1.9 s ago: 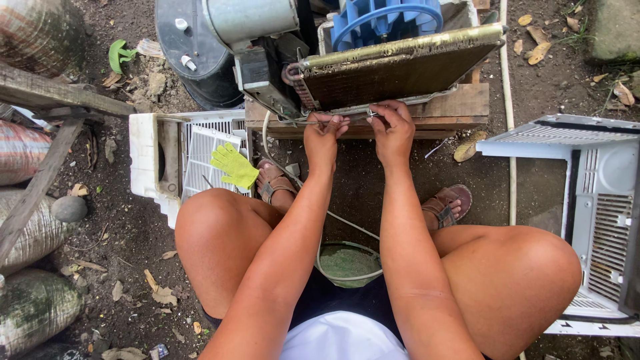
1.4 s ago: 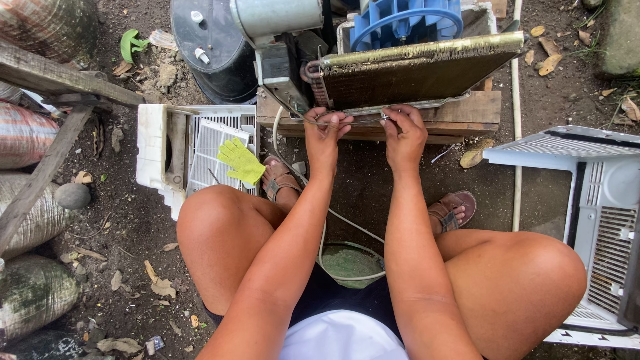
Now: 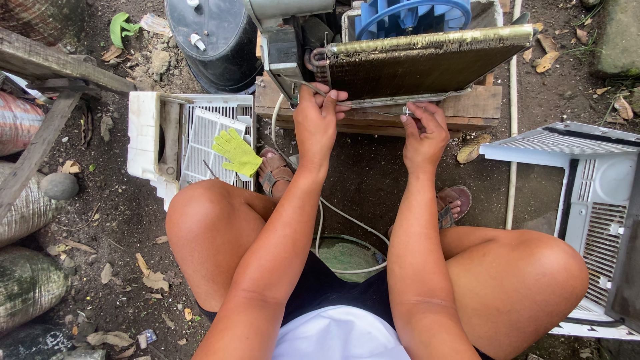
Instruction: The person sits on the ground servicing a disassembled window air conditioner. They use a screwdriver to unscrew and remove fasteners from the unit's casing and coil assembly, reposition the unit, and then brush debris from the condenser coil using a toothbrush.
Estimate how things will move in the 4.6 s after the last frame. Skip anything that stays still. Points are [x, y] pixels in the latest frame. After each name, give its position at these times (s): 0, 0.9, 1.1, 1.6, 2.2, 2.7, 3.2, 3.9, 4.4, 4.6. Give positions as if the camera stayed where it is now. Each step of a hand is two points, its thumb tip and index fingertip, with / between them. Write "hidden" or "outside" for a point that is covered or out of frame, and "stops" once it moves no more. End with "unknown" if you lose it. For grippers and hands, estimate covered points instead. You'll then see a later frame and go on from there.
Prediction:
left hand: [331, 91]/[329, 90] [335, 92]/[328, 94] [329, 94]/[326, 98] [337, 93]/[335, 102] stops
right hand: [403, 116]/[409, 103] [394, 107]/[397, 95] [388, 108]/[390, 96] [389, 107]/[398, 98] [385, 107]/[394, 104] [386, 105]/[393, 100] [388, 103]/[394, 99] [385, 101]/[395, 97] [388, 101]/[410, 97] [393, 104]/[406, 99]

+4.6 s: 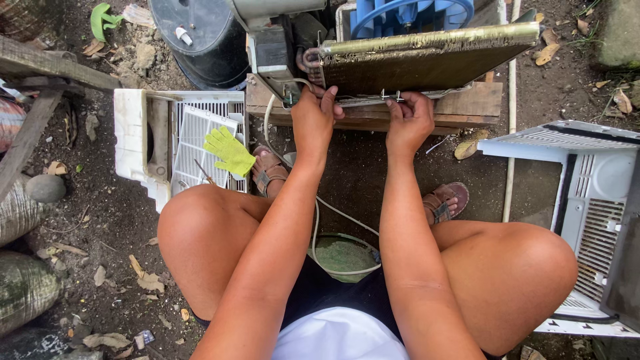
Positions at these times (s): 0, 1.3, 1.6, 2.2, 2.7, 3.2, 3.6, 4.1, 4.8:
right hand: [390, 100]/[404, 95] [401, 101]/[405, 97] [401, 102]/[403, 100] [405, 101]/[406, 99] [404, 102]/[404, 95] [403, 101]/[403, 92] [402, 101]/[406, 94] [396, 102]/[404, 92] [401, 95]/[412, 91]

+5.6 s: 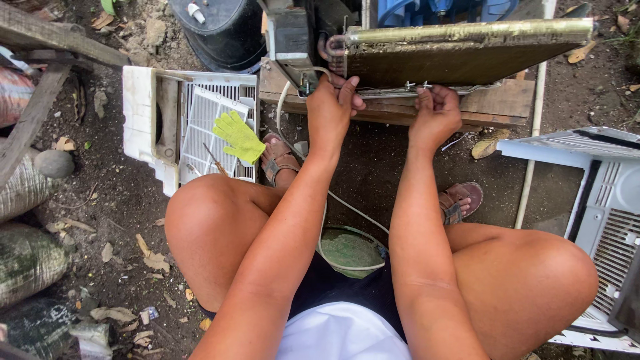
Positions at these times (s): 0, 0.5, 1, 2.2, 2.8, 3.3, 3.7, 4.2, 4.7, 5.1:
left hand: [356, 78]/[349, 87] [357, 77]/[350, 88] [356, 77]/[349, 88] [355, 77]/[346, 88] [378, 94]/[377, 102] [383, 98]/[373, 92] [380, 94]/[365, 89] [389, 96]/[378, 91] [386, 95]/[367, 86] [381, 90]/[376, 86]
right hand: [423, 85]/[430, 87] [421, 84]/[440, 85] [406, 84]/[435, 86] [429, 80]/[446, 81] [434, 81]/[444, 84] [430, 107]/[428, 91] [440, 102]/[430, 88] [438, 102]/[434, 89] [467, 87]/[439, 78] [454, 100]/[441, 88]

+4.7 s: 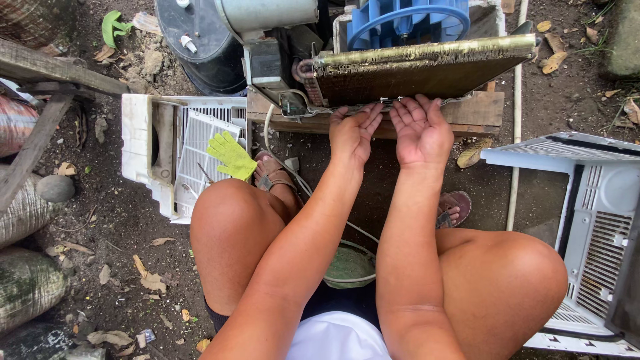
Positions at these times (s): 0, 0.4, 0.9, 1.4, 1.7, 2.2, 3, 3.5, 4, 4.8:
left hand: [366, 111]/[349, 103] [361, 106]/[357, 103] [371, 99]/[380, 104] [370, 99]/[378, 106] [369, 100]/[377, 107] [348, 108]/[348, 108] [330, 95]/[326, 114] stops
right hand: [440, 99]/[415, 93] [430, 112]/[418, 101] [419, 114]/[411, 100] [410, 112]/[409, 99] [405, 110]/[406, 99] [388, 116]/[394, 108] [350, 96]/[345, 105] [376, 114]/[402, 97] [366, 98]/[399, 94] [387, 107]/[399, 93]

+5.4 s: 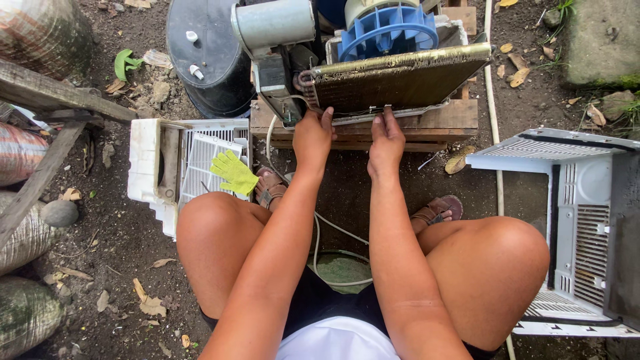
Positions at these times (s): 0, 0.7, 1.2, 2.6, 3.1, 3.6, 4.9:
open window air conditioner with blue fan: [367, 57] [367, 57] [367, 57] [370, 65] [357, 87] [372, 70] [372, 70]
left hand: [331, 109]/[326, 122] [317, 99]/[320, 111] [322, 114]/[317, 121] [219, 36]/[261, 25] unknown
right hand: [376, 118]/[387, 105] [375, 126]/[387, 109] [368, 136]/[370, 125] [469, 78]/[480, 57] [449, 111]/[463, 95] [365, 138]/[377, 101] [290, 200]/[301, 165]

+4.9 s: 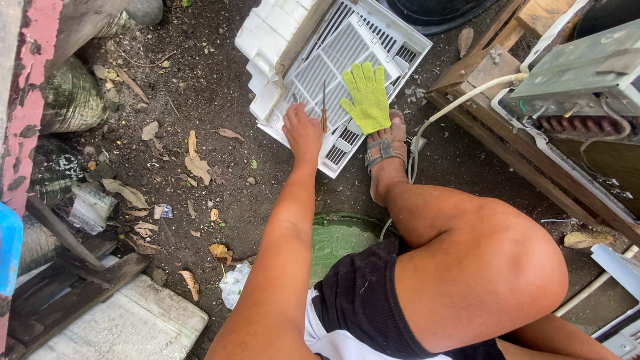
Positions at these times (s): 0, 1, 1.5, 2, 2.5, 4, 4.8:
amber-handled screwdriver: [324, 108] hidden hidden hidden outside outside outside
white and blue toothbrush: [297, 104] [299, 114] [297, 127] [433, 114] outside outside outside
left hand: [314, 113]/[302, 98] [316, 116]/[300, 114] [305, 127]/[295, 125] [439, 138]/[447, 127] outside outside outside
right hand: [512, 278]/[563, 252] [502, 280]/[562, 249] [459, 292]/[496, 265] [540, 292]/[557, 268] outside outside outside

